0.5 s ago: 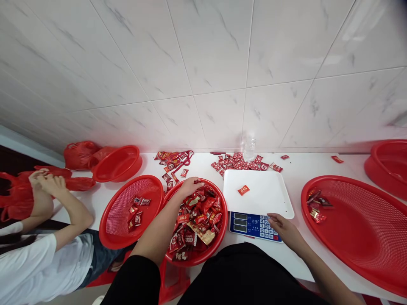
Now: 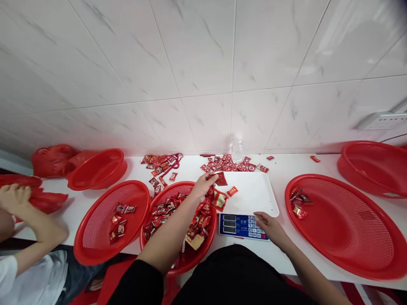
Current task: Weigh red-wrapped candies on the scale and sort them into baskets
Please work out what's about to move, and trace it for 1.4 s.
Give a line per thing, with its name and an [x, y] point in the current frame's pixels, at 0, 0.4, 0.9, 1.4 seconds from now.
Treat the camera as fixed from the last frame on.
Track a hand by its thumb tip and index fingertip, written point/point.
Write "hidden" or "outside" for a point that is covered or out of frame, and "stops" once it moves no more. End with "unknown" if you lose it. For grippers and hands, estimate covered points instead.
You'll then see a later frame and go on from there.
large red and gold candy packet: [219, 200] [241, 203] [241, 201] [249, 202]
handful of small red candies: [219, 179] [227, 184] [230, 189] [230, 191]
left hand: [219, 177]/[217, 178] [226, 177]/[223, 181] [219, 180]/[221, 184] [224, 190]/[224, 191]
right hand: [256, 218]/[253, 215] [256, 219]/[253, 214] [242, 223]/[238, 208] [251, 209]/[250, 205]

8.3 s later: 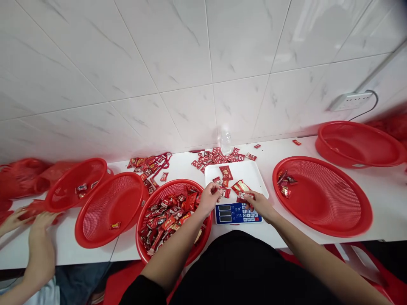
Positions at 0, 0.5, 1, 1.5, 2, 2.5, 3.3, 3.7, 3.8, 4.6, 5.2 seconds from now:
large red and gold candy packet: [240, 188] [243, 189] [244, 189] [216, 205] [204, 211] [208, 215] [218, 213] [255, 204] [263, 202] [303, 214] [311, 215]
handful of small red candies: [225, 177] [225, 177] [225, 177] [225, 177] [225, 177] [225, 177] [225, 177] [225, 177] [225, 177] [245, 182] [239, 175]
left hand: [223, 189]/[220, 189] [228, 194]/[226, 182] [229, 190]/[228, 183] [214, 196]/[219, 198] [206, 204]/[211, 204] [210, 206]/[214, 206] [221, 206]/[224, 206] [252, 223]/[251, 197] [252, 214]/[252, 193] [251, 184]/[237, 172] [234, 175]/[231, 168]
right hand: [242, 194]/[240, 194] [244, 189]/[243, 178] [248, 195]/[245, 182] [227, 190]/[225, 179] [227, 185]/[226, 177] [217, 198]/[214, 185] [236, 196]/[235, 183] [249, 207]/[247, 190] [258, 203]/[254, 191] [294, 213]/[282, 203] [300, 215]/[288, 205]

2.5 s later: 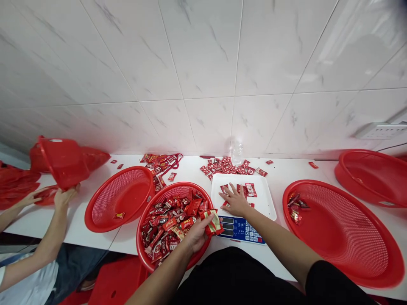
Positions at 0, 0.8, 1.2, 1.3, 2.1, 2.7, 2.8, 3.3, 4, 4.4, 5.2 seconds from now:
large red and gold candy packet: [212, 223] [223, 223] [262, 221] [271, 221] [310, 243] [319, 246] [318, 245] [317, 242] [310, 245] [303, 248] [277, 243]
handful of small red candies: [240, 191] [240, 191] [240, 191] [240, 191] [244, 193] [239, 187] [240, 186] [256, 188] [238, 193] [240, 197] [220, 189]
left hand: [215, 214]/[218, 215] [226, 216]/[228, 217] [256, 242]/[259, 213] [257, 232]/[260, 210] [259, 200]/[246, 184] [243, 187]/[240, 179] [241, 185]/[240, 178] [261, 193]/[253, 180] [242, 197]/[237, 189] [244, 205]/[235, 193] [220, 195]/[216, 184]
right hand: [222, 207]/[220, 193] [242, 209]/[243, 196] [256, 223]/[255, 205] [265, 222]/[261, 207] [304, 241]/[292, 227] [311, 245]/[298, 231] [310, 244]/[298, 230] [308, 242]/[295, 227] [304, 245]/[292, 230] [297, 249]/[285, 233] [270, 242]/[265, 228]

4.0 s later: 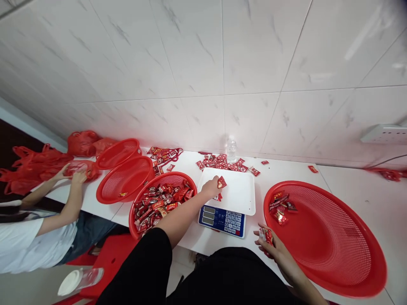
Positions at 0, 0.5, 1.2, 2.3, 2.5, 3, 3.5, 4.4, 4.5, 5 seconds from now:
large red and gold candy packet: [266, 236] [260, 238] [239, 231] [217, 221] [218, 213] [220, 196] stops
handful of small red candies: [220, 186] [222, 191] [202, 180] [127, 189] stops
left hand: [222, 191]/[219, 183] [224, 198]/[219, 187] [200, 185]/[199, 175] [144, 172]/[141, 169] [166, 184]/[169, 180] [177, 194]/[181, 186] [179, 191]/[178, 189] [183, 194]/[186, 190] [182, 194]/[185, 191] [175, 188]/[177, 186]
right hand: [262, 237]/[260, 224] [254, 239]/[252, 226] [231, 229]/[235, 219] [211, 214]/[220, 211] unknown

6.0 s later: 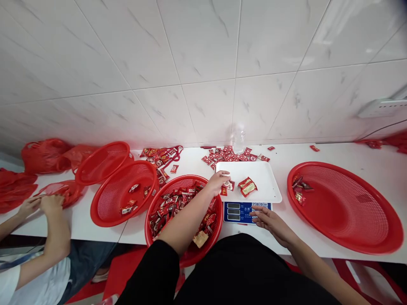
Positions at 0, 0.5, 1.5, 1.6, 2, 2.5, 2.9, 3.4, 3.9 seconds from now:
handful of small red candies: hidden hidden hidden hidden hidden [182, 183] [213, 185] [235, 183] [235, 183]
small orange-red candy: [224, 191] [238, 192] [238, 192] [238, 192] [238, 192] [238, 192] [238, 192] hidden hidden
left hand: [232, 178]/[230, 174] [239, 190]/[239, 183] [195, 196]/[195, 190] [195, 195]/[195, 191] [189, 186]/[185, 186] [190, 184]/[187, 184] [215, 179]/[213, 178] [234, 194]/[229, 175] [231, 186]/[229, 173]
right hand: [257, 211]/[252, 208] [250, 211]/[247, 207] [251, 223]/[249, 219] [253, 221]/[250, 217] [256, 219]/[253, 215] [255, 219]/[252, 215] [254, 218]/[251, 214] [261, 198]/[261, 189] [254, 192]/[255, 183]

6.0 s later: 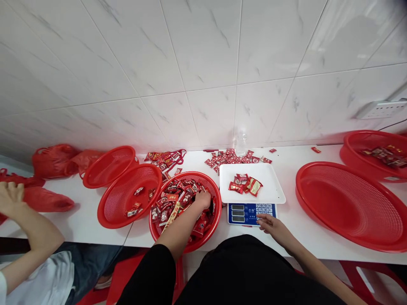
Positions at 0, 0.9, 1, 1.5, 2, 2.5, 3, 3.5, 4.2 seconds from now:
handful of small red candies: [239, 183] [239, 183] [239, 183] [239, 183] [239, 183] [239, 183] [236, 182] [234, 182] [259, 175]
small orange-red candy: hidden hidden hidden hidden hidden [322, 190] [318, 197] stops
right hand: [259, 221]/[256, 217] [262, 218]/[258, 214] [260, 211]/[257, 205] [234, 192]/[237, 176] [250, 182]/[245, 179] [315, 188]/[320, 183] [237, 193]/[235, 179] [232, 186]/[233, 178] [258, 174]/[262, 170]

